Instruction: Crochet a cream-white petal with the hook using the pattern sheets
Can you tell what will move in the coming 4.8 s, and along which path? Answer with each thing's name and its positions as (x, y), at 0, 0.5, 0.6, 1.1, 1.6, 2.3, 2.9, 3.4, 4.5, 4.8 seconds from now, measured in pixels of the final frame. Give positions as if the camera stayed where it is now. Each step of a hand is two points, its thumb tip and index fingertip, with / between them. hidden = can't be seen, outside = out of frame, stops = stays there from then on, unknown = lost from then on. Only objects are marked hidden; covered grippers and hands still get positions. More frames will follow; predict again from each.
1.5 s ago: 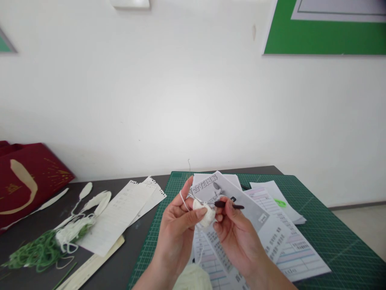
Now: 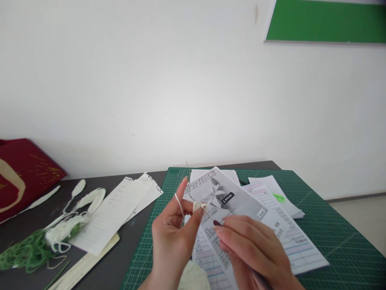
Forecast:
dark-handled crochet hook: (232, 246) (234, 246) (230, 248) (244, 230) (227, 241) (238, 240) (226, 247) (262, 238) (242, 217) (241, 240)
cream-white crocheted petal: (199, 208) (196, 205) (196, 206) (194, 202) (200, 205) (206, 207) (204, 201) (207, 207) (207, 201) (208, 209)
left hand: (205, 206)/(186, 180) (200, 206)/(179, 182) (197, 206)/(177, 184) (195, 206)/(176, 181) (200, 212)/(182, 183) (201, 211)/(178, 177) (200, 207)/(181, 176) (205, 214)/(192, 178) (204, 210)/(192, 183) (204, 210)/(196, 182)
right hand: (228, 242)/(212, 234) (227, 243)/(217, 232) (223, 245)/(214, 236) (231, 228)/(226, 218) (222, 239)/(208, 230) (224, 233)/(213, 228) (223, 245)/(209, 235) (241, 235)/(232, 230) (228, 217)/(224, 206) (224, 232)/(215, 225)

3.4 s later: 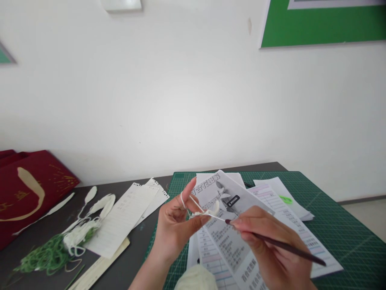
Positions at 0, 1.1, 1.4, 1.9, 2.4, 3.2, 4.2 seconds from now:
dark-handled crochet hook: (265, 238) (245, 218) (245, 241) (246, 220) (246, 222) (246, 223) (231, 211)
cream-white crocheted petal: (212, 209) (211, 204) (212, 211) (208, 224) (204, 241) (202, 258) (210, 242)
left hand: (210, 216)/(197, 181) (209, 213)/(197, 187) (209, 212)/(201, 186) (203, 223)/(200, 190) (196, 238)/(202, 200) (195, 257)/(208, 215) (210, 242)/(212, 205)
right hand: (245, 236)/(236, 230) (232, 219)/(228, 208) (229, 233)/(220, 226) (237, 221)/(232, 213) (241, 225)/(236, 218) (244, 225)/(237, 220) (230, 207)/(225, 209)

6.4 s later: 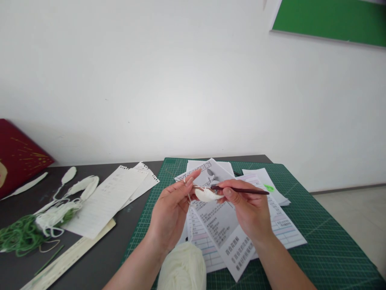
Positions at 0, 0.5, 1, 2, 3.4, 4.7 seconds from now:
dark-handled crochet hook: (235, 190) (237, 188) (233, 189) (225, 187) (258, 222) (224, 224)
cream-white crocheted petal: (207, 195) (209, 193) (203, 194) (203, 197) (201, 200) (204, 188)
left hand: (194, 181)/(201, 171) (184, 175)/(198, 166) (207, 192)/(197, 166) (205, 193)/(190, 169) (205, 197)/(190, 172) (198, 196)/(188, 172)
right hand: (224, 190)/(222, 185) (227, 188)/(225, 182) (223, 188)/(218, 184) (224, 183)/(218, 183) (235, 215)/(228, 211) (215, 235)/(204, 220)

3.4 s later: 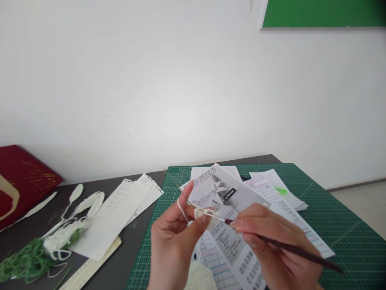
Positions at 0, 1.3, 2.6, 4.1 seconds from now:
dark-handled crochet hook: (271, 241) (232, 245) (267, 243) (249, 223)
cream-white crocheted petal: (205, 215) (207, 201) (208, 219) (207, 225)
left hand: (209, 212)/(192, 184) (201, 211)/(188, 185) (209, 220)/(200, 209) (199, 223)/(197, 184)
right hand: (244, 232)/(235, 229) (222, 259)/(208, 241) (243, 236)/(231, 236) (236, 225)/(234, 222)

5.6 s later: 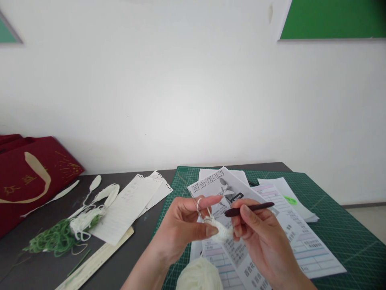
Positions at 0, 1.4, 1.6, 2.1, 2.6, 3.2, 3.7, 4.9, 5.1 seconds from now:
dark-handled crochet hook: (244, 210) (241, 205) (238, 202) (241, 202) (232, 199) (233, 202) (234, 202) (260, 205) (264, 212)
cream-white crocheted petal: (220, 231) (218, 213) (219, 212) (219, 212) (217, 216) (222, 227) (224, 233) (218, 222) (218, 221)
left hand: (220, 232)/(220, 200) (214, 201)/(216, 201) (216, 203)/(216, 204) (213, 201)/(212, 197) (216, 204)/(210, 186) (212, 201)/(217, 201) (205, 200)/(218, 193) (223, 216)/(220, 200) (222, 216)/(217, 195)
right hand: (241, 207)/(235, 206) (237, 202)/(227, 200) (236, 198)/(225, 199) (240, 198)/(227, 197) (235, 194)/(225, 196) (236, 197)/(227, 203) (238, 197)/(231, 202) (256, 204)/(249, 206) (258, 214)/(251, 214)

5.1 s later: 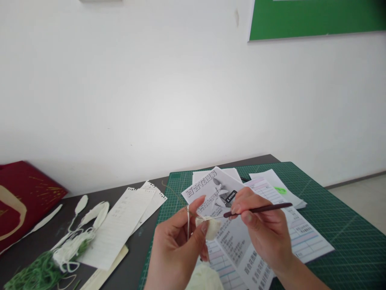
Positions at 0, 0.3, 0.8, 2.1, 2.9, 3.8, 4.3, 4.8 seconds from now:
dark-handled crochet hook: (251, 211) (259, 226) (231, 202) (264, 227) (240, 247) (238, 253) (266, 252) (234, 205)
cream-white crocheted petal: (209, 227) (209, 227) (213, 227) (212, 229) (211, 211) (211, 206) (214, 227) (209, 219)
left hand: (213, 221)/(207, 200) (210, 223)/(205, 198) (215, 225)/(205, 196) (213, 224)/(210, 215) (210, 218)/(199, 197) (205, 219)/(203, 197) (210, 230)/(207, 205) (207, 222)/(204, 202)
right hand: (246, 213)/(239, 215) (243, 225)/(238, 226) (230, 196)/(226, 202) (250, 227)/(242, 228) (230, 242)/(222, 237) (231, 259)/(223, 253) (250, 251)/(241, 243) (233, 198)/(227, 203)

